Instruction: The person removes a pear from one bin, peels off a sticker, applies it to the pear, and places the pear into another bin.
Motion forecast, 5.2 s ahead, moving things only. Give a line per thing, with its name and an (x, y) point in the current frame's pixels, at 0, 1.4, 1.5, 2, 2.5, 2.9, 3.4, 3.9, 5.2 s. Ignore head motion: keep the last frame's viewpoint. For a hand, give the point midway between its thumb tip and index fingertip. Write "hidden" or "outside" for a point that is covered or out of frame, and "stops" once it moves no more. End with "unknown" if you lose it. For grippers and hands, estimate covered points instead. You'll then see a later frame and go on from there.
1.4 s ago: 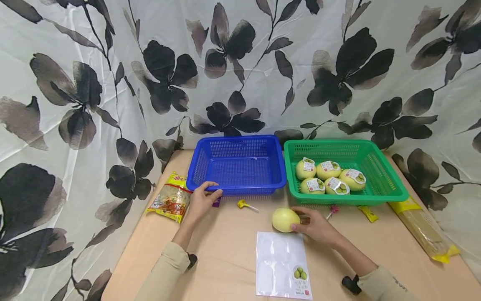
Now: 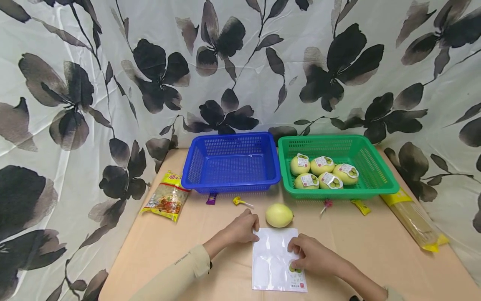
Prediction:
white fruit label sticker: (298, 275) (304, 284) (316, 287) (289, 226) (281, 209) stops
left hand: (256, 237) (257, 244) (257, 244) (257, 244) (263, 223) (273, 212) (273, 215) (275, 214) (271, 215)
right hand: (289, 262) (313, 283) (318, 282) (298, 222) (290, 208) (289, 210) (289, 212) stops

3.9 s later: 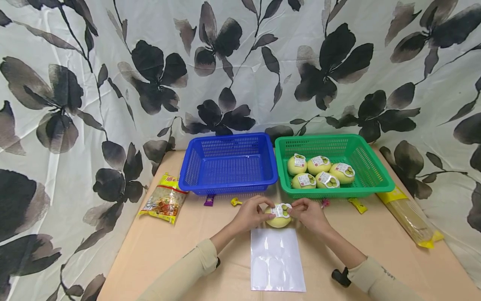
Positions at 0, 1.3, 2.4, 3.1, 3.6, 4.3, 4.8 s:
yellow-green pear: (279, 216) (279, 216) (280, 216) (289, 221) (306, 207) (307, 160) (307, 165)
white fruit label sticker: (282, 211) (281, 212) (283, 212) (294, 216) (312, 202) (310, 154) (309, 159)
left hand: (273, 214) (269, 215) (270, 215) (288, 192) stops
right hand: (290, 211) (291, 213) (282, 216) (294, 220) (312, 204) (311, 157) (311, 162)

